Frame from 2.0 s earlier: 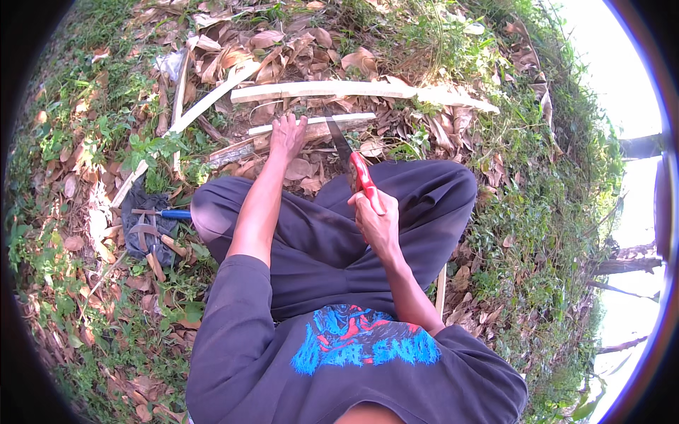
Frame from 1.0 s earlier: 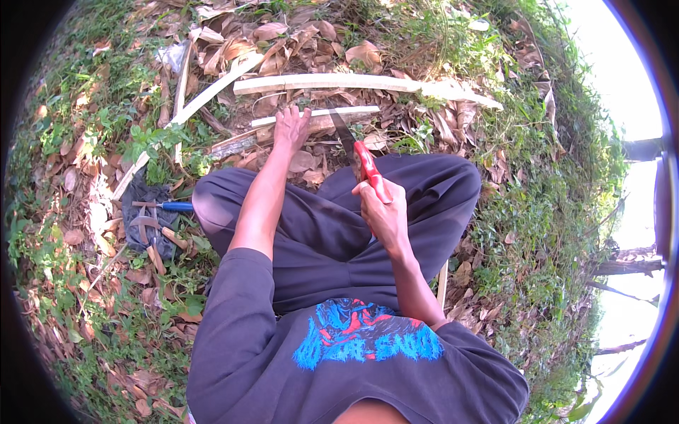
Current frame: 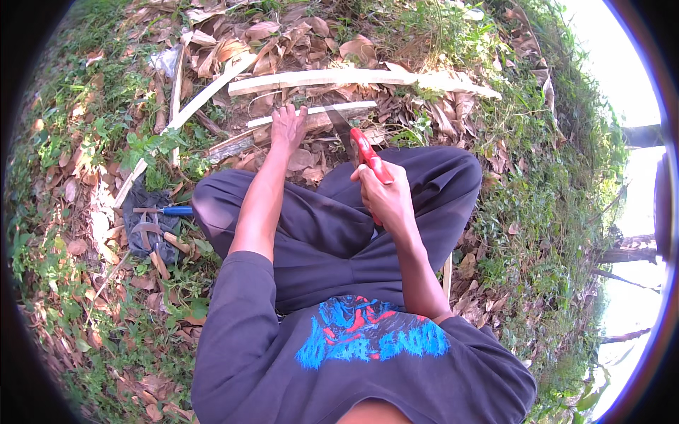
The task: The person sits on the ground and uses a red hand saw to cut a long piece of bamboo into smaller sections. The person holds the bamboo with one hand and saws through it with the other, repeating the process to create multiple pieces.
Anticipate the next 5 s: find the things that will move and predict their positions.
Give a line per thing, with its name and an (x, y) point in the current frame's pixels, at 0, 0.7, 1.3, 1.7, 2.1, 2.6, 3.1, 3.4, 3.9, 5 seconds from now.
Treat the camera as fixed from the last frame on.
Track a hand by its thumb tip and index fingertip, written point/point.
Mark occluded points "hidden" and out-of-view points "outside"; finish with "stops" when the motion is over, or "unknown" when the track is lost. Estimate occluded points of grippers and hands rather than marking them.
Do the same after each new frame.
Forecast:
right hand: (362, 166)/(357, 177) (358, 166)/(353, 176) (357, 164)/(351, 171) (363, 195)/(356, 199) (356, 192)/(350, 196) (357, 182)/(350, 189) (351, 179)/(344, 187) (348, 174)/(341, 181) (359, 193)/(352, 198) (358, 180)/(352, 189)

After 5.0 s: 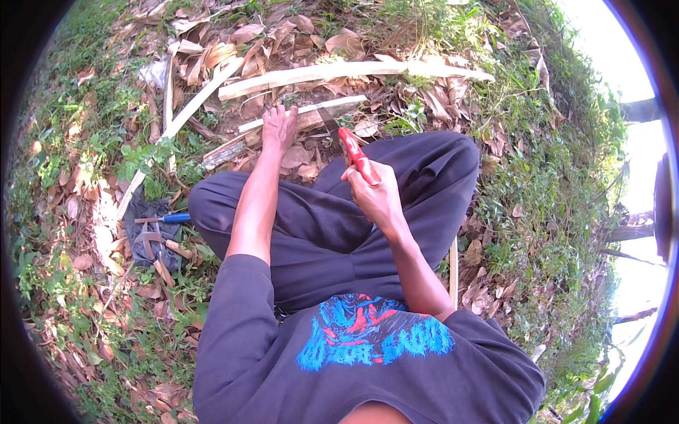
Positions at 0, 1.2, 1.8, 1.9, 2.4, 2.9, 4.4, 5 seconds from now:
red-handled hand saw: (345, 138) (336, 121) (365, 127) (362, 124) (359, 130) (375, 118) (354, 129) (344, 140)
short bamboo strip: (302, 110) (295, 99) (293, 110) (296, 108) (303, 111) (283, 105) (305, 102) (305, 110)
left hand: (289, 126)/(292, 106) (278, 120)/(272, 102) (299, 123)/(281, 107) (301, 123)/(283, 107) (311, 127)/(289, 107) (309, 112)/(286, 96) (306, 124)/(298, 99) (307, 128)/(300, 103)
right hand: (352, 170)/(347, 179) (330, 138)/(328, 144) (362, 148)/(356, 157) (358, 148)/(355, 155) (366, 165)/(361, 174) (386, 160)/(379, 167) (367, 172)/(361, 179) (352, 175)/(347, 183)

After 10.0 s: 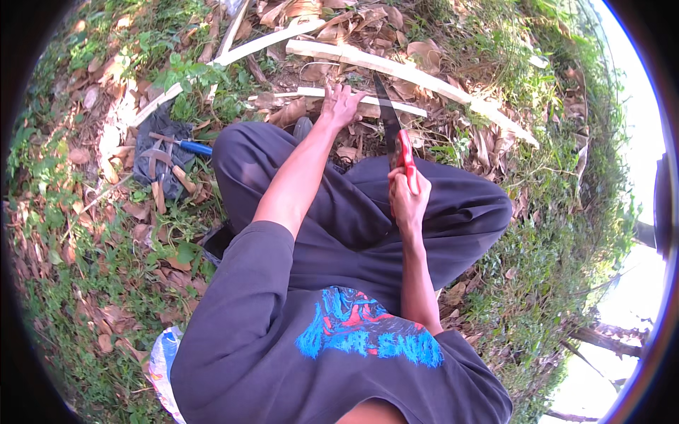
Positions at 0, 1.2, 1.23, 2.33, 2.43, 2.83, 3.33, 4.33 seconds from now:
red-handled hand saw: (397, 138) (441, 155) (443, 157) (415, 146) (413, 146) (400, 141) (402, 144) (407, 138)
left hand: (355, 113)/(362, 94) (366, 103)/(367, 95) (368, 102)/(369, 94) (350, 113)/(357, 91) (351, 115)/(359, 92) (353, 115)/(359, 92) (350, 111)/(360, 93) (348, 113)/(359, 91)
right hand: (395, 177)/(388, 181) (441, 210)/(431, 209) (443, 211)/(433, 210) (414, 200)/(406, 200) (412, 200)/(404, 200) (401, 183)/(393, 186) (402, 179)/(393, 186) (402, 167)/(392, 174)

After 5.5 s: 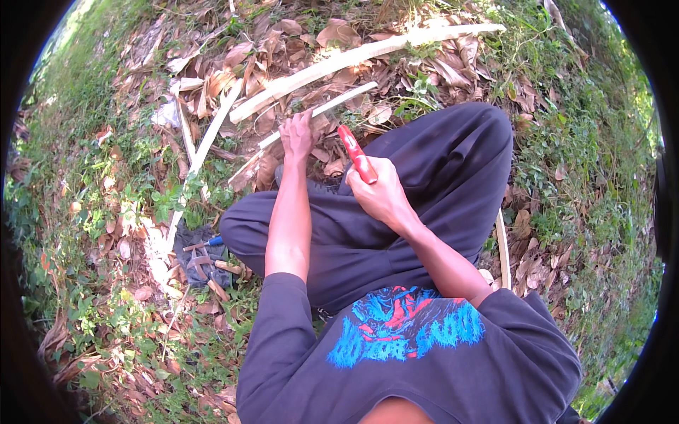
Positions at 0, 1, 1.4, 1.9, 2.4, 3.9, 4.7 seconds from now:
red-handled hand saw: (346, 136) (342, 125) (350, 125) (345, 119) (348, 123) (365, 147) (350, 145)
left hand: (319, 133)/(310, 108) (315, 132)/(311, 110) (316, 135)/(312, 111) (318, 134)/(313, 110) (318, 134)/(313, 110) (317, 133)/(313, 110) (312, 120)/(316, 103)
right hand: (352, 169)/(356, 178) (346, 156)/(352, 162) (358, 154)/(362, 162) (351, 146)/(359, 154) (357, 148)/(363, 154) (376, 183)/(375, 190) (373, 172)/(369, 178)

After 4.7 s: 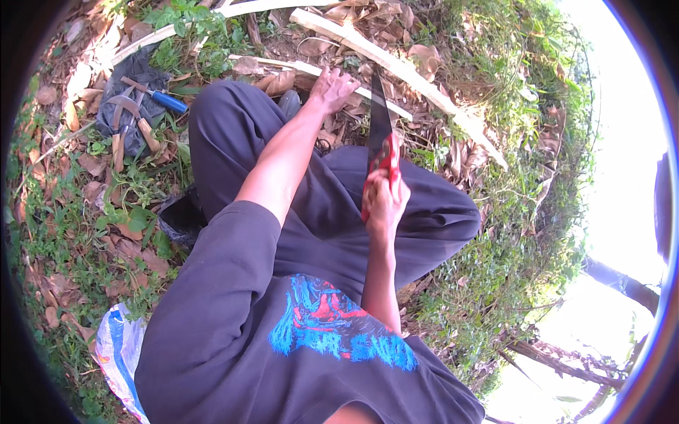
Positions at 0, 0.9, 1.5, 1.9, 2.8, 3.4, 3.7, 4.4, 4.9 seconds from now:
red-handled hand saw: (383, 143) (380, 152) (384, 143) (372, 151) (375, 152) (368, 150) (366, 149) (400, 153) (413, 148)
left hand: (344, 86)/(360, 79) (349, 91)/(358, 87) (352, 90)/(359, 81) (348, 103)/(356, 81) (336, 97)/(346, 75) stops
right hand: (377, 177)/(371, 178) (374, 189)/(367, 191) (372, 183)/(364, 185) (346, 194)/(340, 195) (348, 196)/(344, 194) (338, 198)/(335, 194) (336, 197)/(332, 195) (383, 188)/(373, 189) (392, 184)/(385, 182)

